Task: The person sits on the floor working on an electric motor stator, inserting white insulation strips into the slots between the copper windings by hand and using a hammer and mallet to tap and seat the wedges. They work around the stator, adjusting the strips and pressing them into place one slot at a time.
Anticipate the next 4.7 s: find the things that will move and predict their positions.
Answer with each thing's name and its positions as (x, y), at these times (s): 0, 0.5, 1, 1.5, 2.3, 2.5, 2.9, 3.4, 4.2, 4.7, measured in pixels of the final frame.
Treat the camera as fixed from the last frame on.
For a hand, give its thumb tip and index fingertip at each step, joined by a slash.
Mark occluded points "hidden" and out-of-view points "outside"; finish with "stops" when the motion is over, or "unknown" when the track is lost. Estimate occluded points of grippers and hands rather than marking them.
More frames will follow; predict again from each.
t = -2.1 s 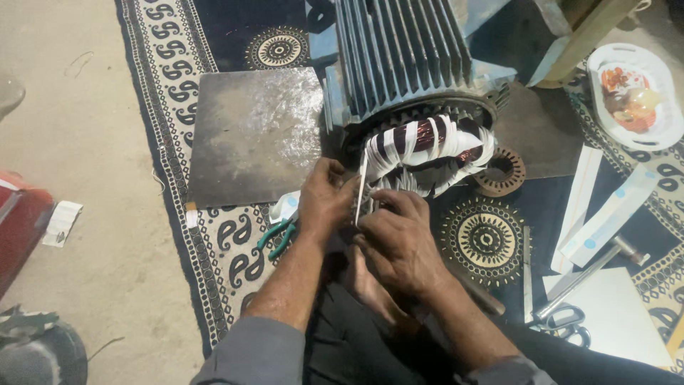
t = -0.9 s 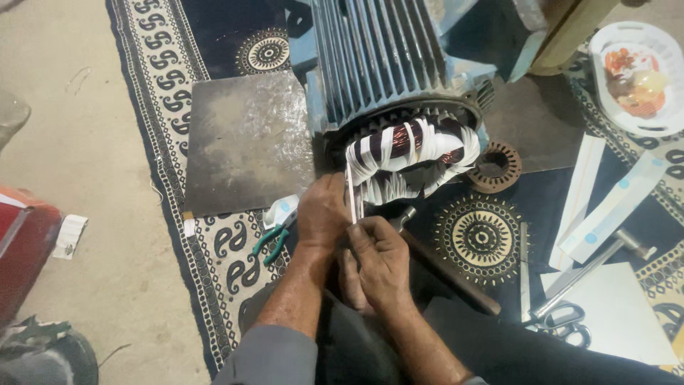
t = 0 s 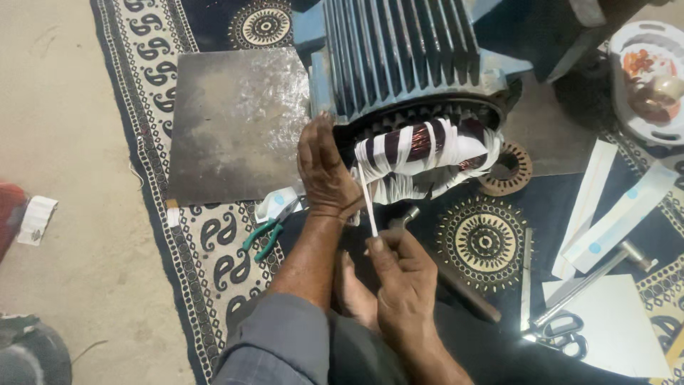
ball-peen hammer with wooden handle: (447, 273) (447, 273) (447, 273) (447, 273) (447, 273) (447, 273) (430, 263) (443, 262) (414, 230) (365, 260)
white binding tape: (369, 205) (378, 196) (397, 196) (393, 201) (404, 180) (404, 180) (324, 202) (321, 182) (332, 182) (347, 177)
left hand: (361, 151)/(321, 111) (361, 187)/(323, 131) (375, 229)/(385, 214) (384, 209)/(373, 213) (393, 179)/(396, 206) (395, 178)/(402, 202) (305, 164)/(302, 183) (322, 130)/(316, 150) (332, 131)/(329, 151) (348, 125)/(340, 146)
right hand: (372, 244)/(364, 246) (384, 218)/(376, 222) (418, 217)/(405, 213) (452, 179)/(513, 144) (454, 144)/(522, 93) (458, 146)/(520, 84) (423, 277)/(448, 256) (435, 271)/(456, 264) (411, 254)/(439, 237) (370, 276)/(392, 262)

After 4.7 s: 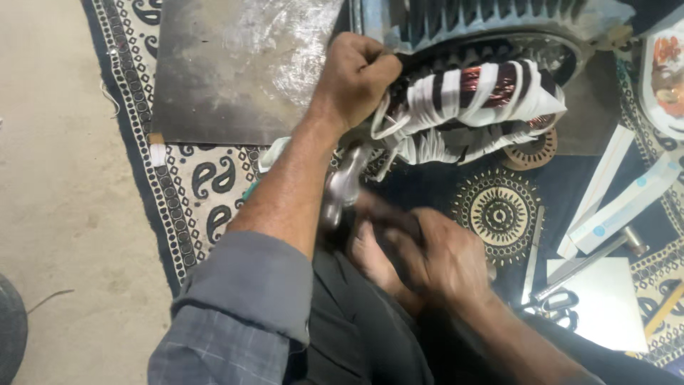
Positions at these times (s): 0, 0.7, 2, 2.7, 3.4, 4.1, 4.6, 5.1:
ball-peen hammer with wooden handle: (398, 219) (410, 203) (395, 225) (440, 232) (382, 195) (419, 209) (443, 228) (427, 243)
white binding tape: (378, 126) (389, 118) (343, 115) (308, 109) (304, 100) (320, 100) (367, 118) (374, 118)
left hand: (390, 62)/(376, 87) (391, 62)/(373, 85) (329, 69)/(339, 65) (296, 55)/(281, 76) (291, 44)/(270, 71) (307, 43)/(297, 64) (350, 55)/(335, 77) (361, 45)/(355, 73)
right hand: (394, 238)/(415, 225) (408, 218)/(435, 226) (379, 228)/(391, 229) (407, 232)/(415, 228) (367, 222)/(374, 212) (400, 226)/(415, 221) (434, 251)/(453, 229) (433, 248)/(442, 213)

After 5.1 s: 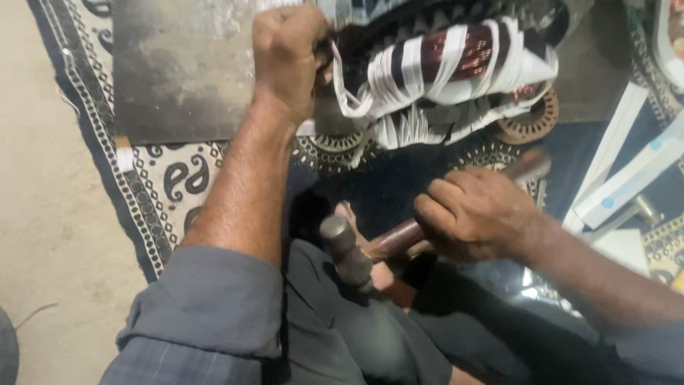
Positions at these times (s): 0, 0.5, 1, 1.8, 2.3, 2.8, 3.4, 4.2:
ball-peen hammer with wooden handle: (411, 230) (423, 169) (386, 213) (375, 198) (386, 173) (432, 166) (408, 217) (418, 208)
white binding tape: (342, 96) (345, 86) (351, 82) (366, 82) (375, 82) (353, 86) (326, 91) (297, 83)
left hand: (316, 12)/(313, 46) outside/(306, 29) outside/(323, 2) unknown
right hand: (420, 235)/(428, 196) (411, 203)/(442, 187) (374, 225)/(410, 215) (368, 205)/(398, 205) (382, 191)/(412, 191) (436, 195)/(457, 179) (412, 234)/(401, 236) (377, 205)/(383, 193)

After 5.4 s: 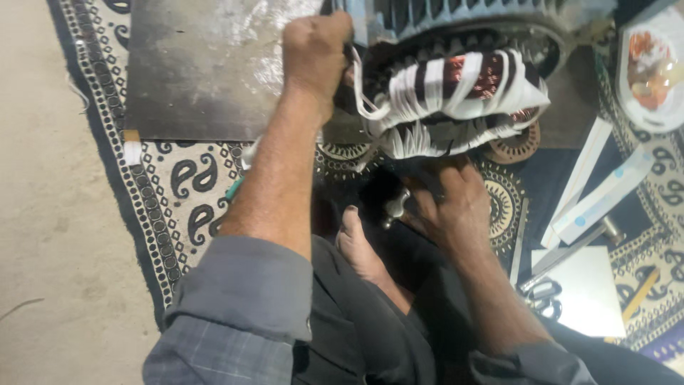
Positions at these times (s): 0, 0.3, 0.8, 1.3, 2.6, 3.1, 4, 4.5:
white binding tape: (360, 98) (365, 90) (369, 82) (356, 86) (354, 117) stops
left hand: (345, 20)/(349, 47) (352, 17)/(357, 52) (359, 12)/(365, 50) (349, 16)/(355, 49) (347, 66)/(341, 102) (345, 72)/(336, 105) (346, 69)/(339, 105) (347, 65)/(339, 105)
right hand: (419, 189)/(429, 173) (384, 151)/(373, 133) (402, 125)/(386, 114) (381, 164)/(375, 138) (405, 119)/(414, 101) (417, 142)/(412, 135) (437, 105)/(431, 95) (415, 119)/(419, 107)

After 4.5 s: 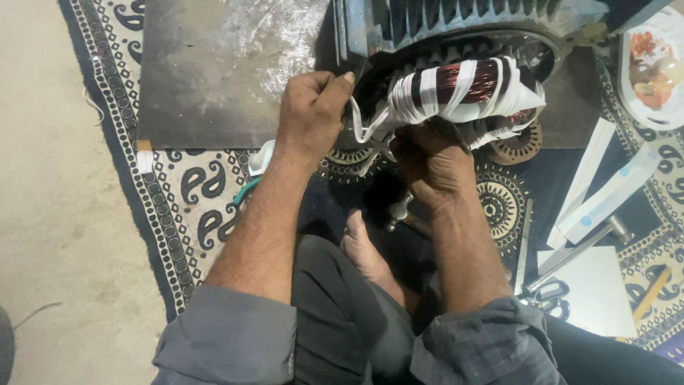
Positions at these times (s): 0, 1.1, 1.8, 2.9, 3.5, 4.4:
left hand: (349, 75)/(342, 113) (346, 79)/(338, 111) (336, 86)/(328, 113) (336, 87)/(328, 112) (335, 90)/(333, 116) (336, 91)/(324, 118)
right hand: (416, 124)/(420, 113) (417, 122)/(424, 108) (397, 134)/(403, 122) (387, 136)/(389, 116) (396, 145)/(391, 125) (404, 129)/(403, 124)

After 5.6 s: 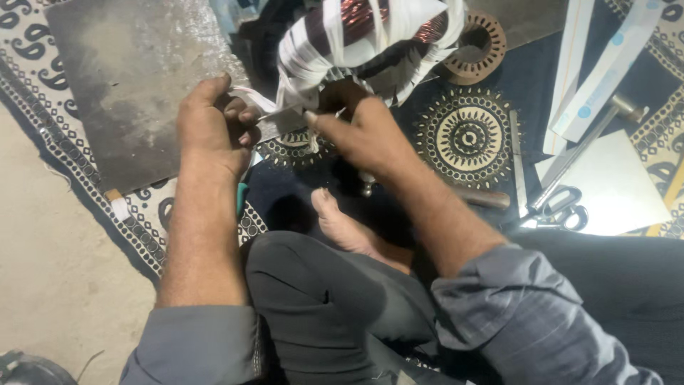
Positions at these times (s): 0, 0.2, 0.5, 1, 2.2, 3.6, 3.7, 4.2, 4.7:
white binding tape: (260, 103) (262, 102) (269, 100) (279, 92) (284, 88) (307, 82) (302, 76) (324, 88) (329, 87)
left hand: (222, 75)/(224, 90) (225, 73)/(229, 89) (230, 72)/(236, 86) (240, 62)/(244, 83) (252, 59)/(265, 85) (256, 48)/(252, 85) (260, 46)/(255, 80) (295, 95)/(262, 57) (296, 93)/(276, 83)
right hand: (320, 121)/(324, 102) (314, 111)/(332, 82) (333, 105)/(332, 95) (294, 115)/(299, 70) (332, 86)/(338, 75) (331, 122)/(340, 98) (327, 135)/(336, 116) (346, 139)/(343, 100) (353, 133)/(344, 104)

